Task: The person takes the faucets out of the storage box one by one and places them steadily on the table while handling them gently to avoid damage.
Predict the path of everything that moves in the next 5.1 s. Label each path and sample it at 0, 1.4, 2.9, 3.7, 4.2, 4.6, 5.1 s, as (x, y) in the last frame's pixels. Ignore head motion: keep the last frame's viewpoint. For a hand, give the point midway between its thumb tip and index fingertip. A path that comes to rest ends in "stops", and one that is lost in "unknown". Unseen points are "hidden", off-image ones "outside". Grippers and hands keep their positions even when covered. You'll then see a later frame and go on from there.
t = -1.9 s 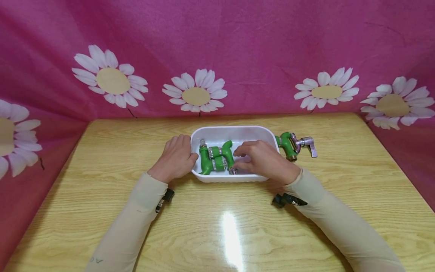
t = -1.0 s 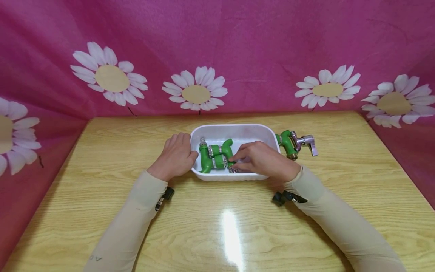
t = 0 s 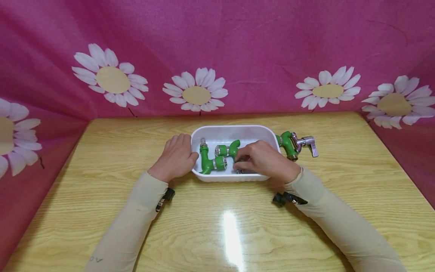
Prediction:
green faucet with round knob: (232, 152) (237, 150) (241, 152) (241, 152) (242, 151) (242, 148) (243, 146)
right hand: (236, 166) (242, 159) (248, 158) (250, 159) (250, 158) (247, 154) (248, 152)

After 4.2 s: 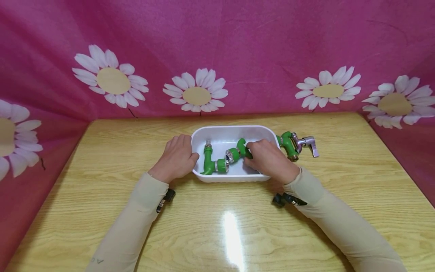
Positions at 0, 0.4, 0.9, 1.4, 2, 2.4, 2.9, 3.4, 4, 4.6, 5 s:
green faucet with round knob: (242, 151) (242, 149) (243, 146) (245, 144) (247, 141) (249, 139) (252, 137) (255, 135) (258, 134) (265, 131) (270, 128)
right hand: (251, 158) (248, 155) (249, 152) (250, 150) (253, 149) (255, 147) (258, 144) (260, 142) (263, 140) (268, 137) (273, 134)

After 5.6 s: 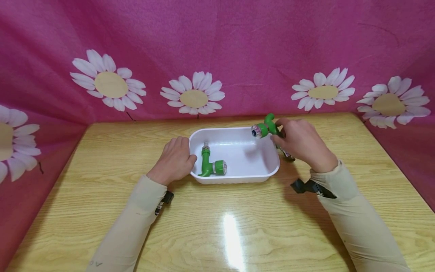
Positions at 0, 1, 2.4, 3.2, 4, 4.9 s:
green faucet with round knob: (271, 128) (282, 121) (292, 121) (296, 120) (300, 119) (305, 119)
right hand: (274, 133) (284, 128) (291, 125) (294, 124) (299, 125) (304, 125)

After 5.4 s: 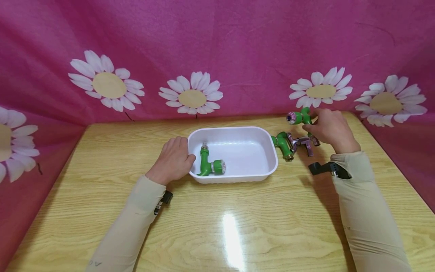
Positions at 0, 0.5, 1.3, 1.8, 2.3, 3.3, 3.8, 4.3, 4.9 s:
green faucet with round knob: (306, 119) (309, 120) (310, 124) (311, 126) (310, 129) (308, 132) stops
right hand: (304, 125) (308, 125) (311, 130) (312, 133) (311, 136) stops

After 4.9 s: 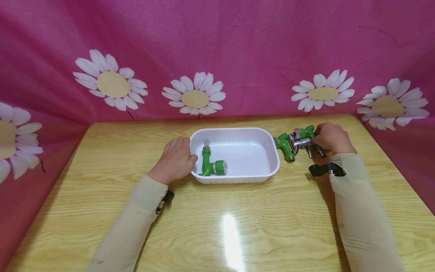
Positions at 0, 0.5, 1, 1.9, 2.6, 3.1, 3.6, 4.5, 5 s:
right hand: (313, 140) (314, 140) (314, 140) (313, 137) (310, 131) (307, 129) (300, 128) (290, 127) (285, 128)

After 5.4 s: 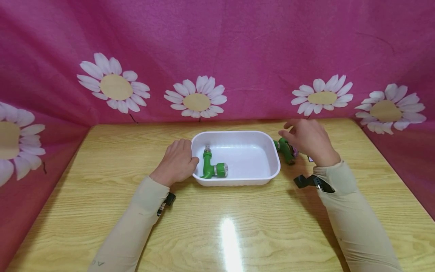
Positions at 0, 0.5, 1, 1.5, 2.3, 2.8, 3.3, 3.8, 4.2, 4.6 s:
right hand: (282, 131) (278, 132) (271, 135) (267, 137) (261, 141) (256, 144) (253, 147) (249, 151) (246, 154) (242, 158)

